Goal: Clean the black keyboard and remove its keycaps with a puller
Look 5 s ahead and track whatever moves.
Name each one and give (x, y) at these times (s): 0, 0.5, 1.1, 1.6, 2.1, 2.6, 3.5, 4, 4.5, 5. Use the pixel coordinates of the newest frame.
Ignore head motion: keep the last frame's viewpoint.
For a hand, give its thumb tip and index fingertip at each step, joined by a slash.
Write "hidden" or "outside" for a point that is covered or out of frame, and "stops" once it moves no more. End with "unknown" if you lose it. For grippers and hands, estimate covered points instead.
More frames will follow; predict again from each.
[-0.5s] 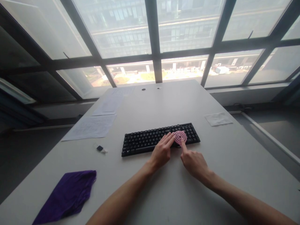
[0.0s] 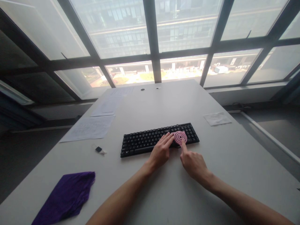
pink hairbrush: (181, 139) (189, 134) (192, 136) (195, 134) (190, 130) (192, 129) (189, 131) stops
left hand: (166, 147)/(177, 136) (168, 146)/(176, 136) (188, 145)/(196, 136) (190, 142)/(198, 134) (187, 137)/(192, 128) (186, 137)/(192, 127) (184, 141)/(189, 131) (186, 142)/(191, 131) stops
right hand: (184, 153)/(184, 136) (189, 145)/(192, 131) (193, 149)/(194, 133) (195, 146)/(197, 133) (190, 141)/(190, 129) (192, 139)/(194, 126) (189, 143)/(190, 129) (190, 143)/(191, 131) stops

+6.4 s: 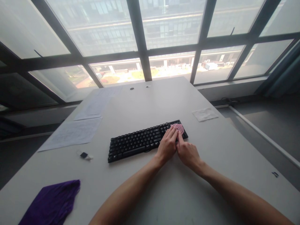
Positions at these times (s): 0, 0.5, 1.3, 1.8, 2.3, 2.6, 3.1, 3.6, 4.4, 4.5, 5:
pink hairbrush: (179, 131) (174, 130) (159, 137) (141, 142) (142, 142) (149, 140) (150, 140) (199, 118) (217, 126) stops
left hand: (176, 139)/(180, 130) (176, 139)/(181, 131) (160, 141)/(165, 135) (140, 147)/(146, 140) (137, 148)/(142, 138) (139, 148)/(143, 137) (138, 148)/(144, 138) (138, 148)/(144, 139) (138, 148)/(144, 143) stops
right hand: (179, 143)/(180, 130) (177, 142)/(178, 130) (163, 149)/(161, 135) (146, 156)/(143, 140) (147, 155)/(145, 140) (155, 152)/(152, 136) (156, 151)/(154, 137) (203, 126)/(200, 128) (220, 130)/(223, 133) stops

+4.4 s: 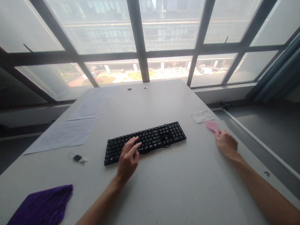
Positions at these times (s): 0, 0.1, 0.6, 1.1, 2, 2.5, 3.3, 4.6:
pink hairbrush: (214, 128) (213, 128) (214, 128) (206, 129) stops
wire keycap puller with black grip: (77, 158) (77, 158) (77, 158) (77, 158) (77, 158) (77, 158) (91, 160) (140, 150)
left hand: (136, 149)/(142, 144) (136, 150)/(143, 145) (136, 151)/(143, 147) (128, 153)/(135, 146) (130, 173)/(138, 169) (117, 166)/(124, 161) (93, 162)/(94, 160) (109, 160)/(113, 156)
right hand: (217, 132)/(219, 135) (217, 133)/(219, 135) (217, 133)/(220, 133) (196, 130)/(193, 128) (139, 163)/(135, 167) (141, 170)/(136, 174) (141, 170)/(137, 175) (146, 153)/(140, 148)

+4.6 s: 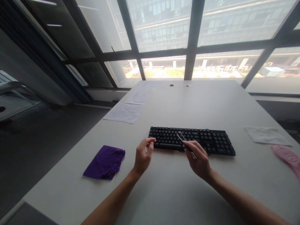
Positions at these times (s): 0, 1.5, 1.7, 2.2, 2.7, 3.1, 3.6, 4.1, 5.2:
black keyboard: (189, 141) (208, 161) (208, 161) (211, 163) stops
wire keycap puller with black grip: (185, 145) (263, 158) (258, 153) (177, 134) (165, 133) (163, 134) (163, 135) (161, 137) (166, 138)
left hand: (154, 143)/(156, 140) (158, 147)/(161, 147) (159, 146)/(161, 143) (158, 146)/(162, 143) (158, 147)/(162, 143) (158, 148)/(162, 144) (157, 148)/(162, 144) (158, 147)/(162, 145) (166, 144)/(167, 142)
right hand: (187, 150)/(184, 143) (267, 157)/(262, 156) (259, 152)/(255, 147) (178, 131)/(176, 132) (166, 130)/(166, 134) (164, 133)/(164, 136) (162, 134)/(163, 139) (161, 139)/(162, 143) (164, 139)/(163, 144)

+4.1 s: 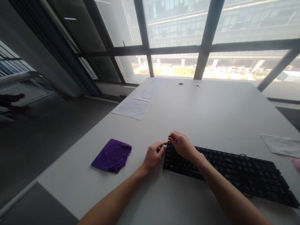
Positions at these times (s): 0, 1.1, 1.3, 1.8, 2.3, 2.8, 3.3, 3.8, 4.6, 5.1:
wire keycap puller with black grip: (170, 136) (175, 138) (176, 138) (178, 137) (179, 136) (181, 134) (182, 134) (181, 133) (180, 133) (187, 132)
black keycap: hidden hidden hidden hidden (171, 140) (172, 140) (173, 139) (168, 134) (165, 120) (165, 120)
left hand: (165, 146)/(169, 144) (173, 143)/(174, 141) (173, 144)/(174, 142) (173, 143)/(173, 141) (172, 142)/(172, 138) (171, 143)/(173, 138) (172, 142)/(174, 139) (167, 135)/(168, 134) (164, 122)/(165, 117) (164, 122)/(165, 116)
right hand: (169, 138)/(170, 142) (172, 138)/(171, 144) (172, 138)/(170, 142) (174, 138)/(172, 140) (175, 137)/(172, 140) (176, 134)/(175, 138) (177, 133)/(175, 137) (177, 133)/(175, 137) (176, 133)/(175, 138) (184, 130)/(182, 135)

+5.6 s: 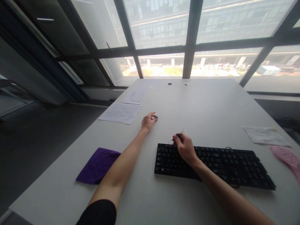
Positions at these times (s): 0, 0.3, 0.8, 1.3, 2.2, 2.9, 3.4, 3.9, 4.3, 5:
wire keycap puller with black grip: (178, 136) (178, 135) (173, 137) (169, 140) (175, 137) stops
black keycap: hidden hidden hidden hidden (168, 144) (169, 143) (160, 131) (162, 117) stops
left hand: (157, 119)/(156, 112) (157, 119)/(156, 113) (160, 136)/(164, 135) (164, 144)/(167, 146) (170, 145)/(171, 144) (169, 145)/(171, 144) (161, 132)/(161, 130) (163, 119)/(164, 115) (157, 118)/(156, 112) (162, 118)/(163, 111)
right hand: (174, 135)/(173, 140) (174, 135)/(173, 140) (170, 138)/(168, 142) (167, 141)/(167, 147) (172, 139)/(169, 142) (174, 135)/(172, 139) stops

